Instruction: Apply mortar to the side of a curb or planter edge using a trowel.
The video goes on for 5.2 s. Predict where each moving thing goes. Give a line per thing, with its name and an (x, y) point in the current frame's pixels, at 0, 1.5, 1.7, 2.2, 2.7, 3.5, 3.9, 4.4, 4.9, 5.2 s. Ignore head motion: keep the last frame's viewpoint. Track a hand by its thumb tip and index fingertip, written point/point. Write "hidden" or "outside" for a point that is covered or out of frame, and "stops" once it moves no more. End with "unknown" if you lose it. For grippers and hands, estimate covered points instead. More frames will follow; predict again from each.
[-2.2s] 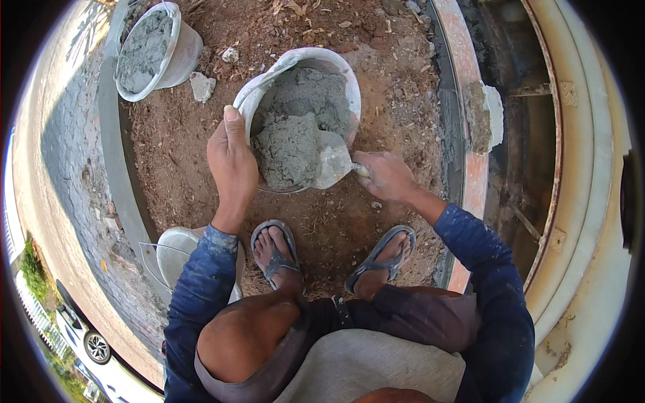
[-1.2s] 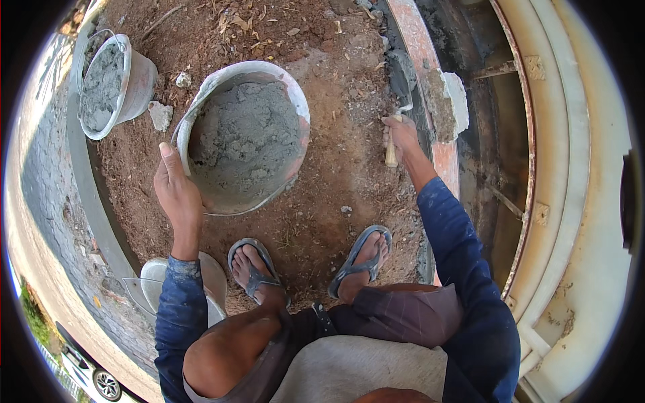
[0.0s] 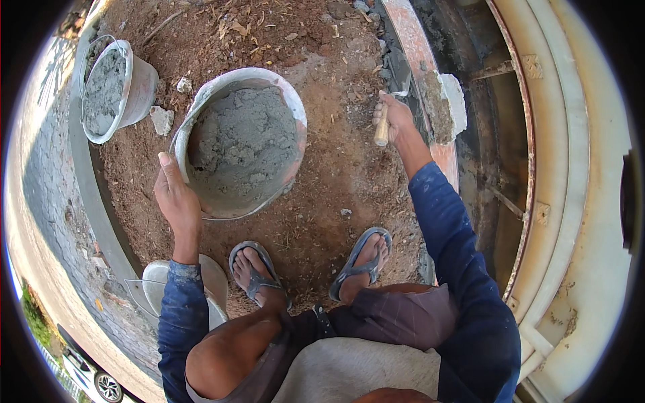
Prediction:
white plastic bucket partly filled with mortar: (240, 142) (224, 144) (217, 143) (220, 144) (217, 149) (228, 144) (218, 143) (212, 144) (207, 145) (206, 146)
steel trowel with wooden handle: (400, 89) (262, 147) (262, 147) (262, 147) (262, 147) (262, 147) (262, 147) (306, 138) (325, 141) (378, 133)
left hand: (164, 153)/(188, 154) (150, 155)/(169, 155) (140, 159)/(160, 159) (142, 161)/(162, 163) (140, 165)/(160, 166) (148, 163)/(171, 166) (144, 167)/(161, 166) unknown
right hand: (380, 93)/(382, 100) (316, 162)/(313, 154) (373, 68)/(376, 66) (406, 46)/(406, 41) (398, 50)/(394, 45) (318, 143)/(330, 136) (277, 160)/(289, 160) (272, 161)/(287, 166) (277, 174)/(291, 175) (337, 162)/(342, 159)

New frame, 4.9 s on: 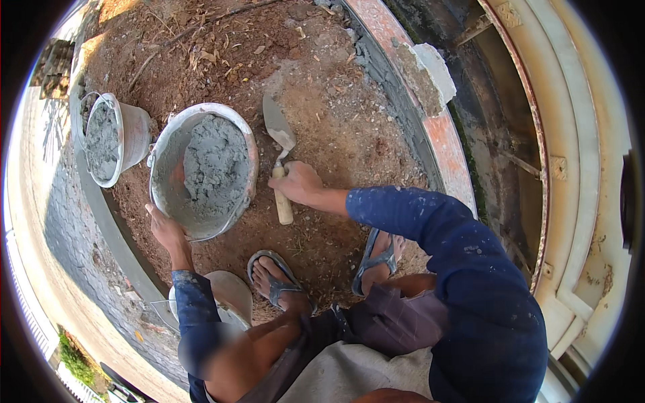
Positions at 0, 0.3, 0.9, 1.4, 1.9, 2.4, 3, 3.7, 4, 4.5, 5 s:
steel trowel with wooden handle: (283, 144) (325, 123) (388, 103) (390, 129) (378, 89) (392, 140) (408, 149) (398, 150) (403, 137) (385, 121) (376, 47)
right hand: (273, 185)/(287, 182) (326, 161)/(332, 156) (370, 124)/(376, 123) (379, 152)/(390, 147) (362, 104)/(367, 104) (379, 157)/(385, 158) (393, 160)/(396, 164) (389, 173)/(399, 170) (392, 155)/(399, 155) (387, 154)/(395, 147) (371, 71)/(378, 72)

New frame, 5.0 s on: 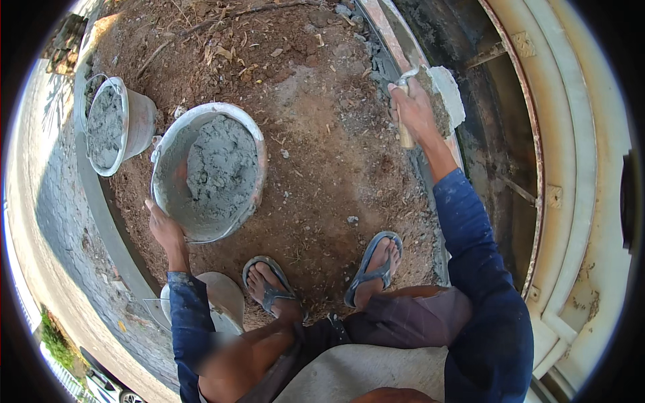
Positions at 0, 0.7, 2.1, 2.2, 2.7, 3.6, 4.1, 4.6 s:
white plastic bucket partly filled with mortar: (209, 172) (240, 160) (242, 162) (246, 161) (238, 164) (239, 162) (231, 163) (228, 165)
steel trowel with wooden handle: (405, 69) (317, 116) (348, 78) (376, 76) (334, 102) (294, 180) (372, 65) (382, 64)
reddish-brown stone: hidden hidden (316, 62) (291, 83) stops
left hand: (149, 199)/(166, 198) (170, 174)/(189, 176) (173, 180)/(191, 177) (176, 181)/(193, 175) (171, 182)/(191, 181) (176, 180)/(200, 177) (160, 190)/(182, 186) (158, 194)/(182, 188)
right hand: (390, 88)/(397, 90) (335, 161)/(343, 149) (338, 107)/(349, 105) (354, 99)/(364, 100) (361, 128)/(361, 114) (328, 181)/(317, 169) (368, 96)/(374, 96) (370, 78)/(371, 84)

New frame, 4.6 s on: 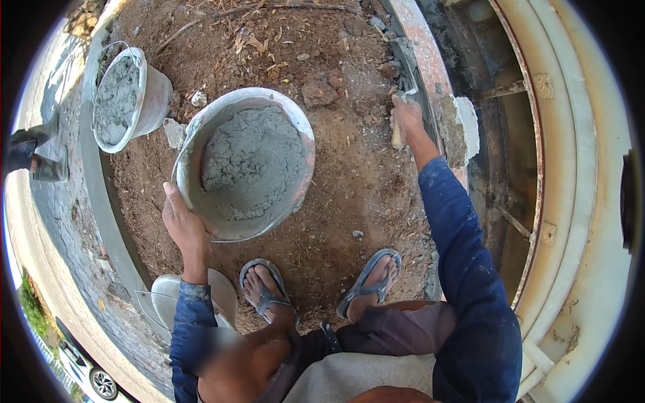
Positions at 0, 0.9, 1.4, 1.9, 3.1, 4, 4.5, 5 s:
white plastic bucket partly filled with mortar: (245, 163) (245, 164) (243, 165) (242, 166) hidden (241, 164) (241, 164) (270, 166)
steel trowel with wooden handle: (407, 86) (405, 69) (407, 95) (410, 96) (410, 80) (402, 69) (419, 111) (351, 154)
right hand: (393, 97)/(393, 103) (393, 70)/(392, 80) (390, 104)/(390, 112) (397, 99)/(394, 109) (403, 84)/(400, 89) (386, 75)/(388, 81) (402, 116)/(401, 123) (389, 164)/(389, 155)

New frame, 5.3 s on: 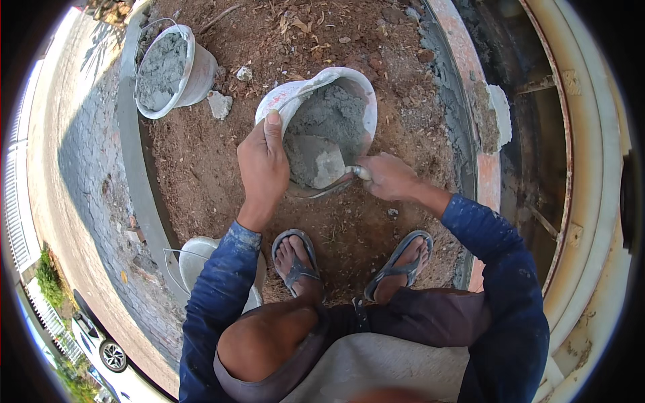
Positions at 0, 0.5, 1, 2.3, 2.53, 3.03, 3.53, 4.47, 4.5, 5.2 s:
white plastic bucket partly filled with mortar: (319, 130) (331, 125) (350, 121) (293, 76) (294, 73) (293, 77) (289, 76) (289, 88) (290, 90) (297, 93)
steel trowel with wooden handle: (329, 165) (350, 122) (339, 155) (407, 26) (424, 29) (435, 44) (417, 29) (391, 112) (386, 111) (339, 155)
left hand: (272, 115)/(280, 121) (291, 87)/(284, 102) (332, 77)/(312, 101) (258, 41)/(256, 70) (257, 42)/(259, 70) (258, 43)/(264, 67) (257, 42)/(266, 64) (264, 43)/(269, 70) (265, 45)/(269, 71) (255, 62)/(267, 82)
right hand: (373, 180)/(362, 169) (382, 119)/(381, 112) (379, 165)/(373, 155) (397, 55)/(403, 55) (408, 39)/(413, 41) (425, 56)/(426, 59) (406, 41)/(408, 44) (430, 115)/(426, 106) (429, 109)/(425, 101) (360, 170)/(352, 152)

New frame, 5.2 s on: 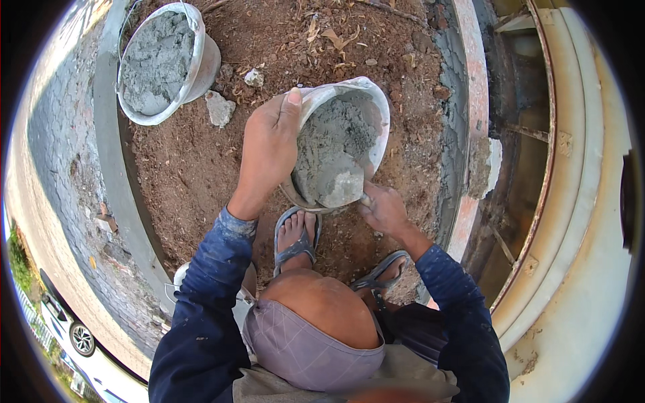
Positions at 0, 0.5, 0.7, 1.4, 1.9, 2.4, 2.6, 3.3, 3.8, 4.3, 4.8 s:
white plastic bucket partly filled with mortar: (336, 144) (308, 138) (309, 135) (312, 130) (318, 129) (316, 134) (312, 135) (318, 136) (299, 134) (298, 133) (294, 137)
steel trowel with wooden handle: (345, 185) (419, 92) (441, 53) (454, 61) (445, 34) (453, 50) (454, 75) (376, 160) (464, 131) (451, 58) (442, 27)
left hand: (294, 95)/(299, 116) (228, 107)/(247, 121) (228, 105)/(245, 126) (229, 95)/(242, 122) (235, 92)/(246, 120) (236, 99)/(249, 120) (235, 97)/(245, 123) (251, 86)/(265, 99) (233, 92)/(241, 105) (225, 94)/(229, 117) (218, 97)/(222, 125)
right hand: (363, 204)/(358, 186) (414, 129)/(416, 120) (427, 81)/(431, 81) (437, 69)/(440, 72) (433, 35)/(434, 40) (445, 54)/(440, 58) (446, 86)/(441, 90) (397, 198)/(405, 182) (459, 174)/(471, 162) (435, 75)/(440, 78) (424, 26)/(422, 30)

